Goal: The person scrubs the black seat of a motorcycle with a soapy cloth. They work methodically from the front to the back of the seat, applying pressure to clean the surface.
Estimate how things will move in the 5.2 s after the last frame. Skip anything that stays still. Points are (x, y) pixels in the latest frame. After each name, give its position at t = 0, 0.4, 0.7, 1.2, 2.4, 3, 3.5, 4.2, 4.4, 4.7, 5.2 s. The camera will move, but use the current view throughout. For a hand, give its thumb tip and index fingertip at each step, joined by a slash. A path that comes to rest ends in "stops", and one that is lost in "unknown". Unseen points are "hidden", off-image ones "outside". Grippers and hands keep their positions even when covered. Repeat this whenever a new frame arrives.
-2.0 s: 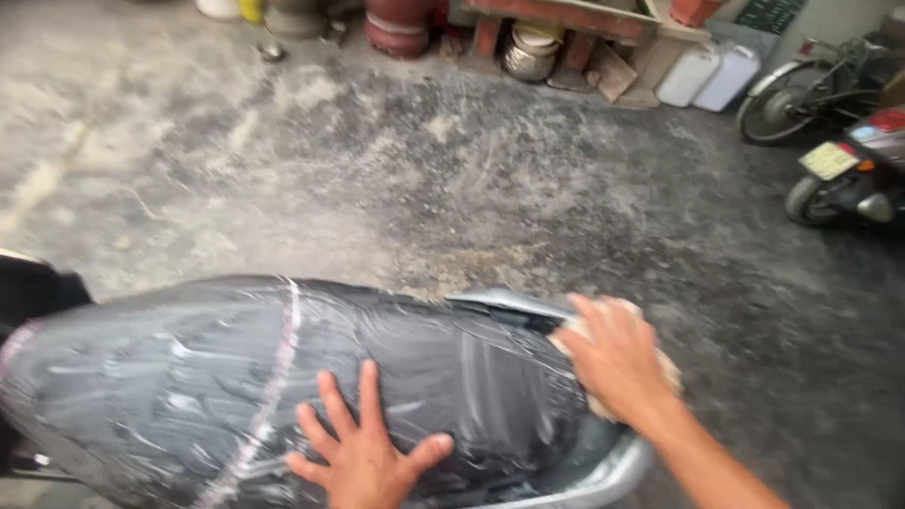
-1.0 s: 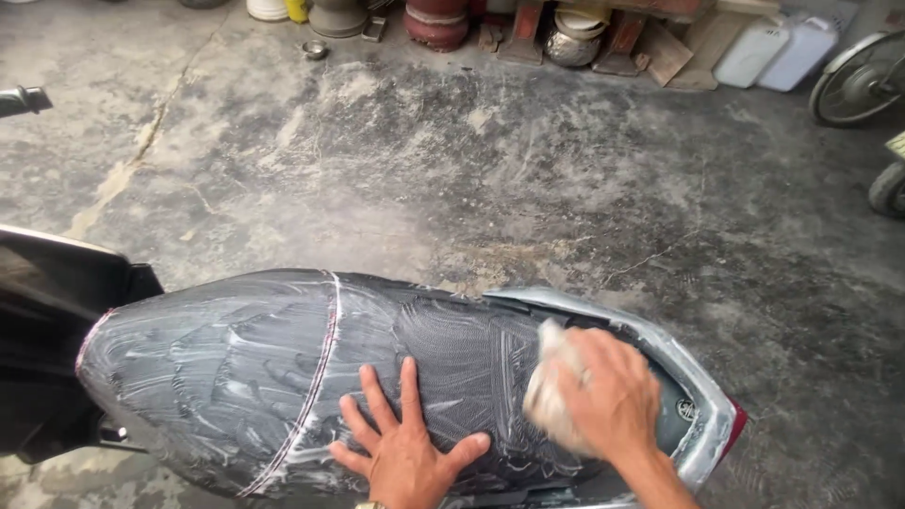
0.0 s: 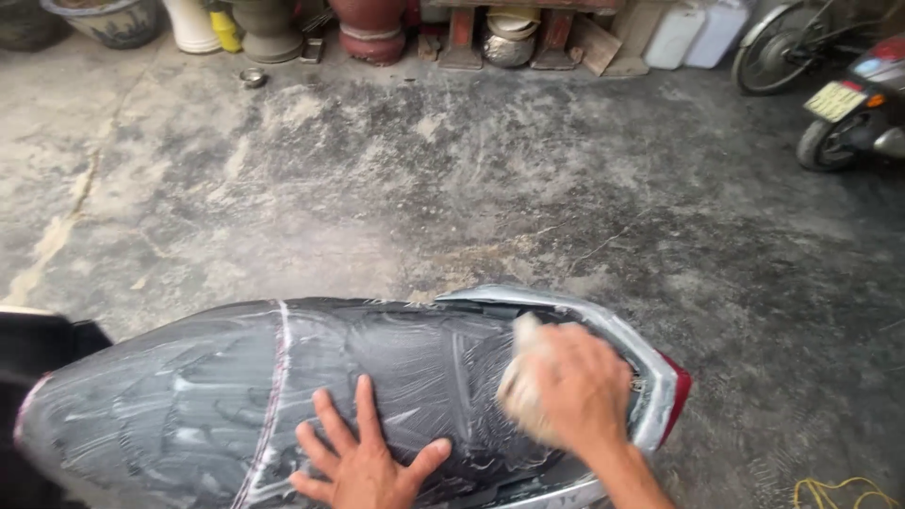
soapy beige cloth: (536, 379) (522, 368) (511, 377) (518, 397) (474, 345) (526, 364) (524, 355) (504, 400) (531, 364) (527, 379) (535, 374)
left hand: (450, 444)/(357, 384) (442, 442)/(358, 386) (442, 440)/(358, 383) (383, 445)/(359, 393) (330, 418)/(278, 396) (328, 417)/(275, 395) (332, 418)/(277, 398) (332, 423)/(280, 398) (332, 422)/(281, 398) (331, 426)/(281, 400) (408, 414)/(338, 362)
right hand: (517, 369)/(525, 339) (495, 371)/(533, 328) (494, 385)/(518, 345) (489, 439)/(493, 373) (452, 364)/(457, 357) (504, 379)/(523, 339) (498, 364)/(503, 356) (484, 410)/(489, 353) (511, 375)/(535, 333) (512, 399)/(531, 354) (500, 386)/(515, 344)

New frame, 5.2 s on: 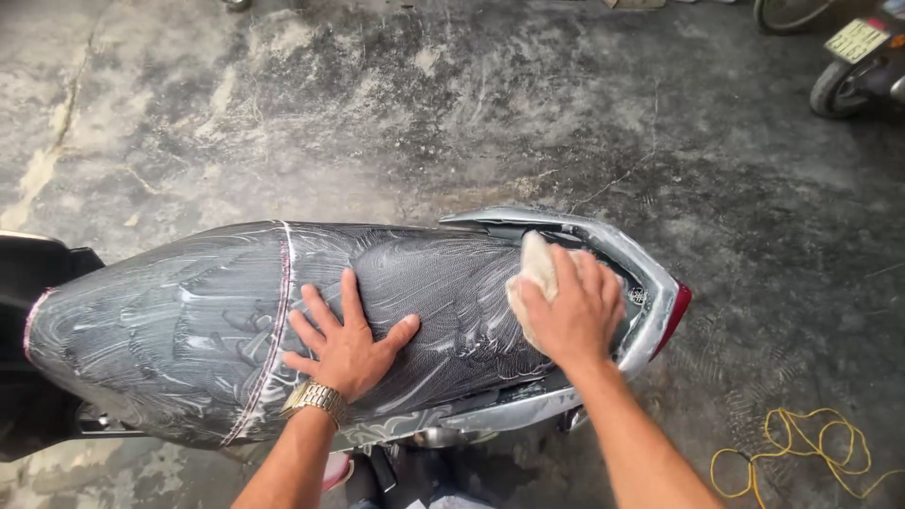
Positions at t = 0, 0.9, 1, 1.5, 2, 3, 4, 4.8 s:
soapy beige cloth: (540, 286) (536, 280) (512, 306) (498, 276) (523, 308) (537, 270) (489, 301) (438, 280)
left hand: (415, 322)/(345, 275) (408, 329)/(350, 282) (408, 329)/(350, 282) (406, 328)/(350, 283) (407, 330)/(351, 285) (406, 330)/(350, 284) (532, 334)/(499, 271) (478, 311)/(460, 261)
right hand: (506, 297)/(521, 258) (518, 293)/(543, 257) (502, 309)/(504, 277) (479, 282)/(497, 246) (504, 316)/(517, 273) (507, 270)/(510, 256) (548, 269)/(545, 246) (541, 271)/(549, 250)

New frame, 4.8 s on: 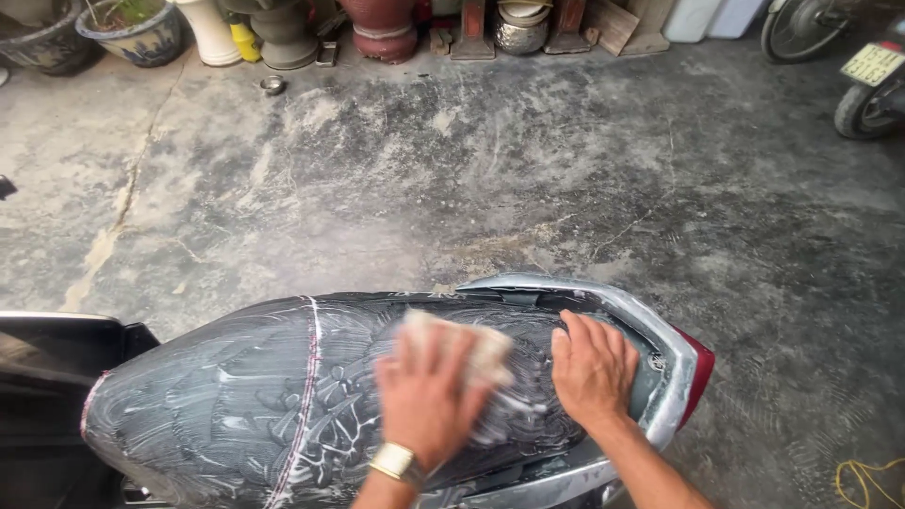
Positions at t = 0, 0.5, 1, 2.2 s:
soapy beige cloth: (452, 353) (389, 322) (335, 391) (284, 470)
left hand: (493, 383)/(473, 334) (445, 324)/(417, 308) (389, 374)/(352, 366) (327, 445)/(282, 449)

